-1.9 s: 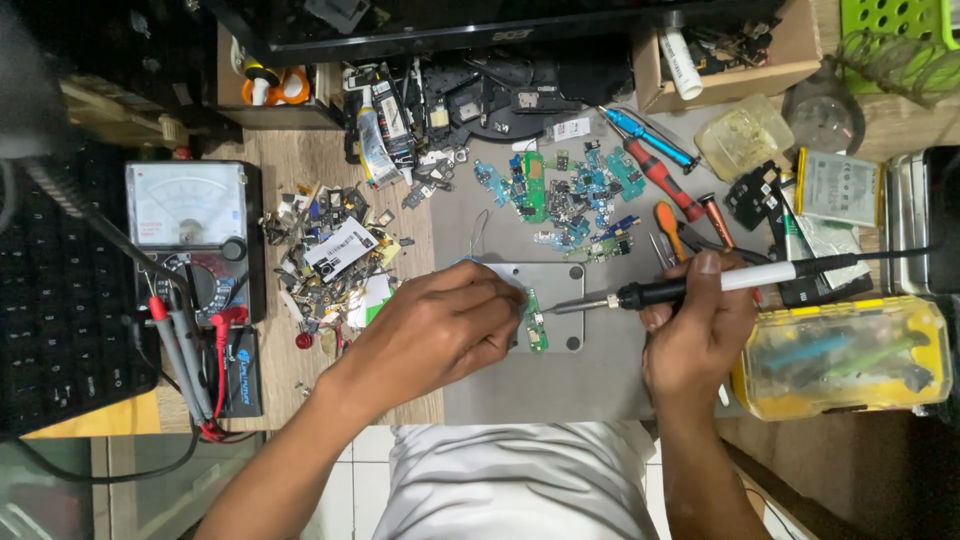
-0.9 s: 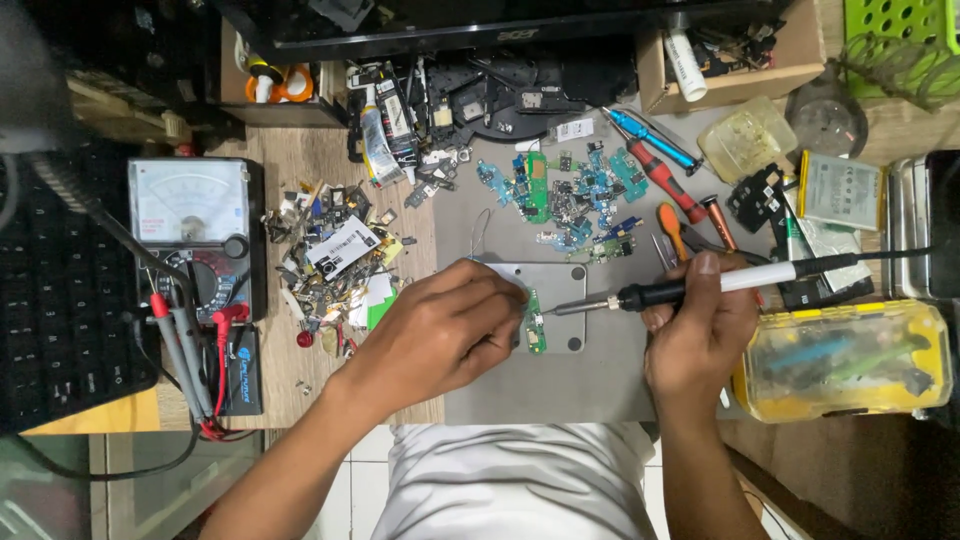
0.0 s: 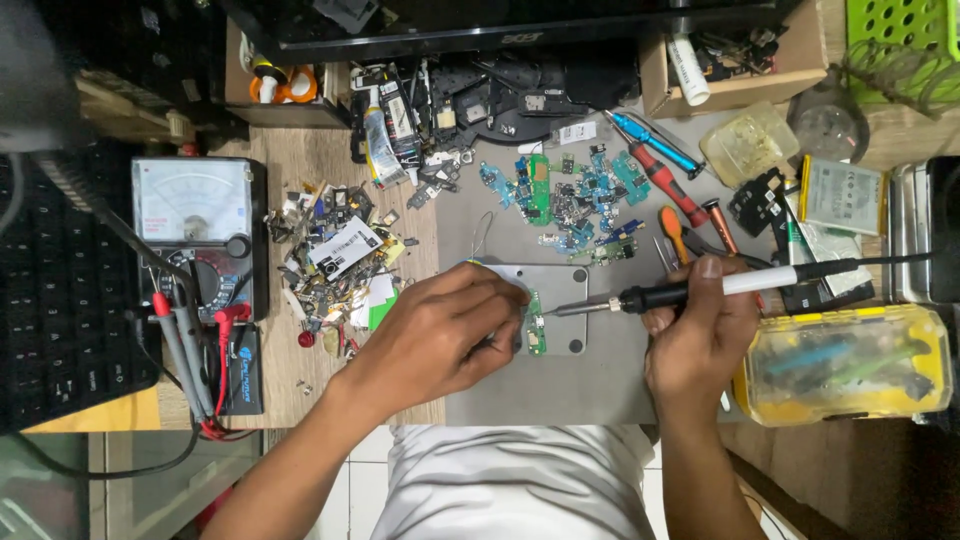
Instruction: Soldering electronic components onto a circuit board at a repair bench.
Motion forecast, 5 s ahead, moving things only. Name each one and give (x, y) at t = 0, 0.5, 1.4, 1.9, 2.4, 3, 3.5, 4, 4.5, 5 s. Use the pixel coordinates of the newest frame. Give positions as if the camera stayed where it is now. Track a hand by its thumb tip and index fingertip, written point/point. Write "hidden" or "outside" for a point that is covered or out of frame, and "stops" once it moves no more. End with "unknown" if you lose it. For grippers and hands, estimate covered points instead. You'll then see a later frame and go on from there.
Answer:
black and white soldering iron: (703, 287) (715, 289) (749, 298) (753, 297) (764, 300) (748, 290) (721, 330) (742, 343) (749, 341) (745, 336)
small narrow green circuit board: (535, 324) (535, 324) (535, 324) (543, 322) (563, 365) (515, 315) (576, 342) (599, 364) stops
left hand: (518, 319)/(506, 329) (518, 320)/(510, 326) (545, 361)/(524, 285) (541, 358)/(525, 343) (550, 380)/(533, 387) (470, 316)/(475, 318) (531, 337)/(525, 346) (565, 362)/(555, 354) (559, 366)/(554, 340) (558, 357)/(555, 340)
right hand: (715, 263)/(677, 280) (728, 267)/(689, 279) (797, 289)/(742, 290) (802, 288)/(748, 289) (809, 294)/(756, 292) (766, 305)/(753, 259) (640, 368)/(713, 334) (647, 372)/(747, 353) (651, 375)/(753, 350) (644, 374)/(751, 344)

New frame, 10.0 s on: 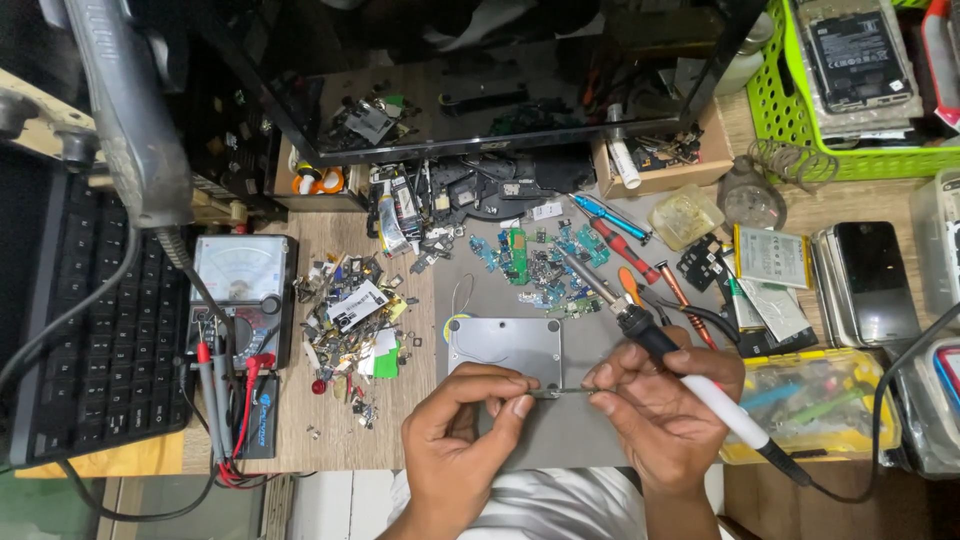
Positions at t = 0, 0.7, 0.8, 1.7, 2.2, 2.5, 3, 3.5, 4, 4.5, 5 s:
black and white soldering iron: (674, 360) (662, 352) (662, 353) (660, 353) (721, 373) (902, 307) (773, 228) (756, 220) (750, 219) outside (917, 202)
small narrow green circuit board: (559, 391) (558, 384) (558, 385) (558, 381) (513, 378) (485, 375) (466, 376) stops
left hand: (525, 401)/(524, 389) (521, 395)/(520, 373) (523, 395)/(521, 369) (519, 386)/(521, 359) (485, 378)/(474, 357) (459, 370)/(452, 346) (430, 373)/(428, 352) (426, 375)/(424, 354) (427, 374)/(425, 353) (426, 371)/(423, 351) (431, 365)/(435, 348)
right hand: (598, 402)/(676, 360) (595, 397)/(664, 352) (595, 399)/(665, 351) (596, 397)/(661, 354) (741, 379)/(708, 347) (892, 284)/(901, 283) (756, 220)/(772, 223) (740, 210)/(761, 217) (735, 209)/(758, 215) outside (902, 178)/(922, 188)

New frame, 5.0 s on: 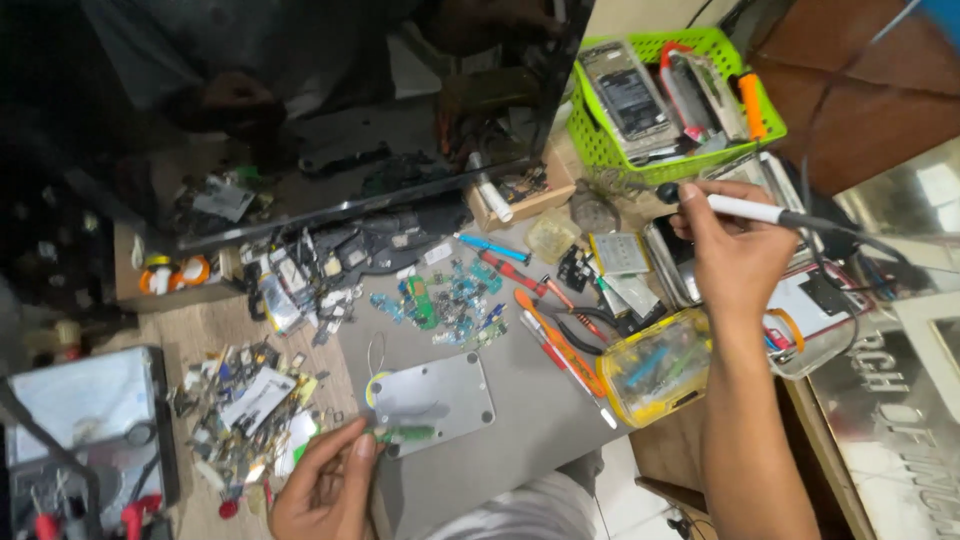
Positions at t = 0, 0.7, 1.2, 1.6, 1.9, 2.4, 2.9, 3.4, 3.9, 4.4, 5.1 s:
black and white soldering iron: (701, 199) (693, 200) (728, 217) (760, 238) (769, 239) (753, 249) (751, 252) (752, 247) (732, 301) (705, 280) (699, 268)
small narrow green circuit board: (399, 434) (418, 403) stops
thin metal craft knife: (585, 387) (585, 387) (585, 387) (585, 387) (587, 394) (586, 396) (589, 453) (576, 426) (562, 397) (569, 323) (559, 304)
left hand: (367, 437)/(365, 417) (406, 400)/(403, 388) (575, 397)/(572, 365) (575, 379)/(561, 377) (582, 386)/(572, 374) (592, 438)/(607, 420) (593, 451)/(594, 456) (523, 372)/(550, 359) (584, 311)/(591, 316) (587, 278)/(600, 273) (571, 267)/(584, 262)
right hand: (688, 185)/(700, 190) (679, 189)/(694, 188) (719, 199)/(731, 205) (749, 223)/(755, 225) (760, 221)/(764, 225) (746, 233)/(749, 235) (746, 237)/(752, 237) (753, 244)/(750, 222) (715, 301)/(724, 287) (681, 275)/(686, 259) (672, 269)/(681, 252)

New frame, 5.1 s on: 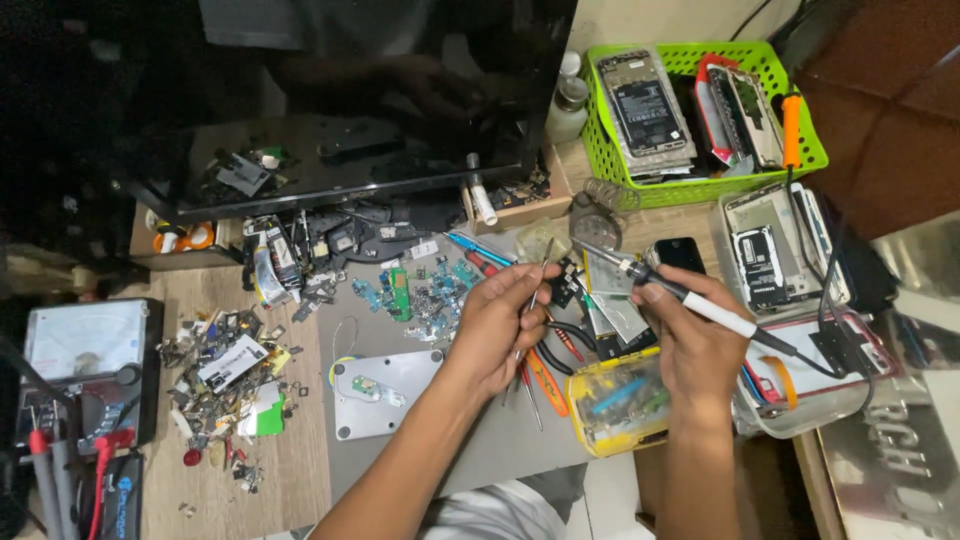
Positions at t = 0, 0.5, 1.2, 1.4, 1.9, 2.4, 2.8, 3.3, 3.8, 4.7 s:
right hand: (649, 290)/(663, 273) (665, 264)/(668, 270) (637, 307)/(656, 288) (630, 308)/(652, 289) (645, 288)/(659, 277) (662, 270)/(664, 268) (647, 306)/(666, 288) (646, 318)/(664, 307) (642, 299)/(669, 285) (645, 305)/(671, 289)

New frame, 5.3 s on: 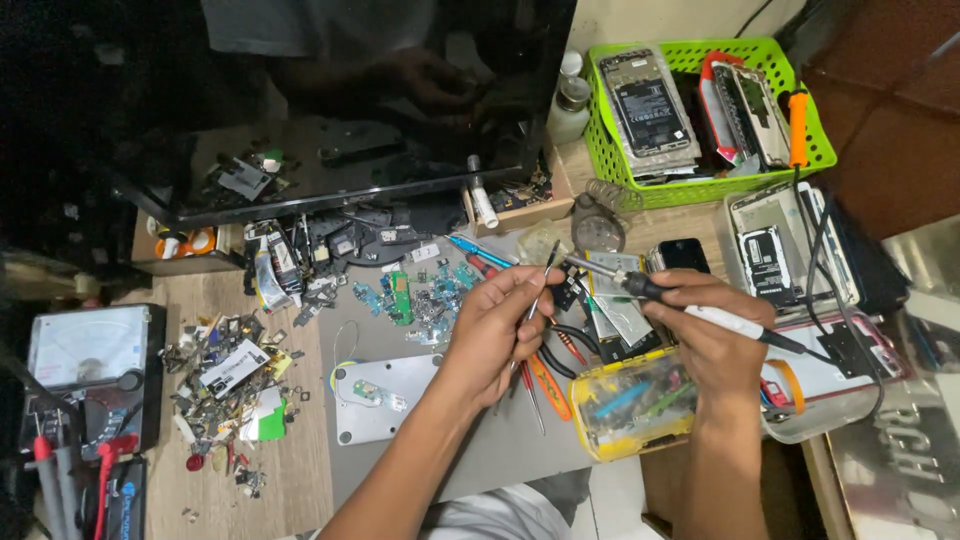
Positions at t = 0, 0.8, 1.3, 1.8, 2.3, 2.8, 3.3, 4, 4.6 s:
black and white soldering iron: (679, 303) (698, 281) (692, 292) (702, 279) (702, 275) (693, 279) (690, 294) (693, 275) (683, 285)
right hand: (643, 315)/(668, 301) (670, 281)/(692, 265) (660, 299)/(689, 288) (673, 282)/(695, 269) (685, 270)/(696, 264) (663, 281)/(686, 266) (653, 302)/(680, 295) (667, 272)/(687, 259) (655, 295)/(677, 271)

